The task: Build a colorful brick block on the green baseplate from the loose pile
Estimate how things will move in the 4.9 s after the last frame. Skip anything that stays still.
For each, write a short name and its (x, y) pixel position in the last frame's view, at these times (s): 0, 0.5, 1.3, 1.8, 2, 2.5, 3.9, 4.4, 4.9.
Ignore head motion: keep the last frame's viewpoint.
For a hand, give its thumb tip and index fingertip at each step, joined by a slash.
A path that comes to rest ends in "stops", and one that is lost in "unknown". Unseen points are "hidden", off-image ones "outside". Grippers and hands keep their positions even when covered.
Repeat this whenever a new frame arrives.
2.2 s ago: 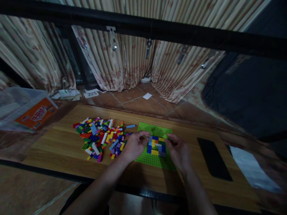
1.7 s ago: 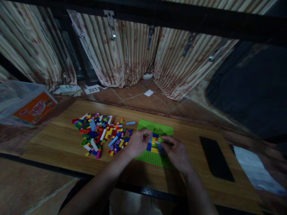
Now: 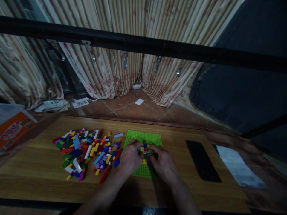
small lime green brick: (150, 151) (150, 153) (146, 155) stops
right hand: (151, 155)/(147, 148) (153, 158)/(149, 151) (148, 159)/(146, 154) (148, 160)/(145, 154) (148, 159)/(145, 154) (148, 160)/(145, 154) (148, 151)/(145, 154) stops

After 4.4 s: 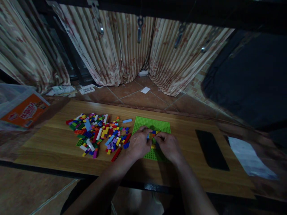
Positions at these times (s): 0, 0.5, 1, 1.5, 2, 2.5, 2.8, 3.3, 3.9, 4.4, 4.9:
small lime green brick: (154, 141) (154, 141) (154, 141) (154, 139) hidden hidden hidden hidden hidden (159, 136) (161, 136)
left hand: (149, 140)/(153, 132) (150, 140)/(153, 131) (149, 139)/(152, 132) (152, 145)/(151, 142) (154, 143)/(152, 142) (153, 144)/(154, 144) (154, 144)/(155, 144) (154, 145)/(155, 142) (158, 147)/(157, 141) (146, 135)/(151, 130) (150, 139)/(155, 130)
right hand: (156, 136)/(154, 140) (156, 136)/(153, 140) (156, 136)/(154, 140) (156, 136)/(154, 140) (156, 136)/(154, 140) (156, 137)/(154, 141) (156, 136)/(153, 141) (155, 137)/(153, 142) (158, 142)/(154, 141) (162, 140)/(161, 138) (163, 138)/(163, 137)

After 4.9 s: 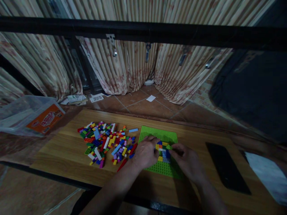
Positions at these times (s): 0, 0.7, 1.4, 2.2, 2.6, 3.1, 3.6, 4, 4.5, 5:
small lime green brick: (168, 148) (167, 149) hidden hidden hidden hidden (168, 153) stops
left hand: (157, 151)/(161, 141) (158, 147)/(158, 143) (162, 156)/(170, 149) (163, 158)/(168, 151) (163, 158)/(168, 151) (162, 158)/(168, 151) (149, 143)/(156, 136) (135, 131)/(138, 124) (114, 125)/(116, 119) (105, 124)/(106, 119)
right hand: (171, 151)/(170, 149) (169, 154)/(167, 152) (169, 153)/(169, 154) (174, 152)/(172, 154) (173, 152)/(171, 153) (173, 152)/(171, 153) (176, 145)/(174, 144) (155, 153)/(152, 152) (138, 162)/(135, 160) (130, 154)/(126, 152)

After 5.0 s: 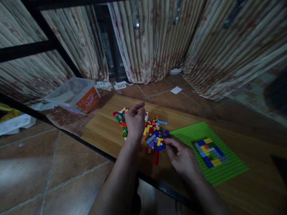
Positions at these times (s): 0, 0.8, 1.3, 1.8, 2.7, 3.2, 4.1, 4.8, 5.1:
small lavender brick: (156, 140) (154, 138) (185, 137) (203, 142) (211, 155) (211, 155) (211, 155) (213, 156) (214, 156)
left hand: (145, 109)/(145, 104) (151, 110)/(150, 107) (181, 125)/(181, 125) (207, 143)/(207, 145) (204, 146)/(206, 148) (203, 145)/(204, 148) stops
right hand: (167, 145)/(162, 142) (154, 139)/(153, 139) (187, 137)/(183, 132) (206, 146)/(200, 138) (215, 158)/(208, 153) (217, 156)/(206, 151) (213, 156)/(205, 153) (215, 156)/(206, 153) (216, 154)/(207, 150)

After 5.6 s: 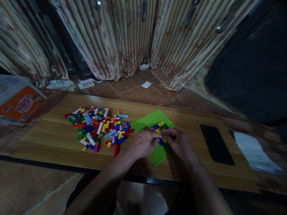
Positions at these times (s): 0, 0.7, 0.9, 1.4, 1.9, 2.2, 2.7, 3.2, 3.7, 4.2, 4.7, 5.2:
green baseplate with brick block: (157, 135) (157, 135) (157, 135) (157, 135) (158, 134) (160, 134) (169, 139) (157, 141) (157, 141) stops
left hand: (158, 139)/(163, 140) (158, 141)/(162, 145) (157, 142)/(162, 144) (155, 134)/(161, 129) (149, 129)/(152, 122) (150, 130)/(153, 123) (143, 122)/(146, 116) (149, 128)/(153, 123) (156, 137)/(155, 125) (149, 131)/(151, 123) stops
right hand: (166, 136)/(163, 133) (166, 136)/(161, 133) (166, 137)/(161, 134) (173, 130)/(170, 128) (155, 138)/(163, 123) (160, 136)/(164, 123) (172, 143)/(167, 128) (164, 136)/(163, 121) (168, 129)/(166, 128) (164, 129)/(165, 125) (158, 130)/(160, 122) (158, 131)/(160, 123)

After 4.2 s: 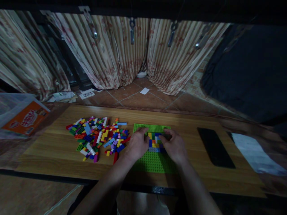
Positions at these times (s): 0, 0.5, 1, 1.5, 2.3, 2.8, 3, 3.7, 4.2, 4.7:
left hand: (147, 137)/(149, 129) (147, 137)/(151, 130) (147, 137)/(151, 131) (148, 137)/(151, 134) (148, 138)/(151, 134) (148, 141)/(151, 133) (147, 140)/(151, 133) (147, 140)/(151, 134) (149, 138)/(153, 135) (120, 121)/(122, 118)
right hand: (162, 135)/(163, 131) (156, 136)/(158, 128) (157, 137)/(158, 129) (156, 137)/(159, 128) (156, 137)/(157, 129) (155, 140)/(157, 130) (155, 140)/(157, 129) (155, 139)/(158, 127) (156, 139)/(158, 130) (154, 134)/(155, 129)

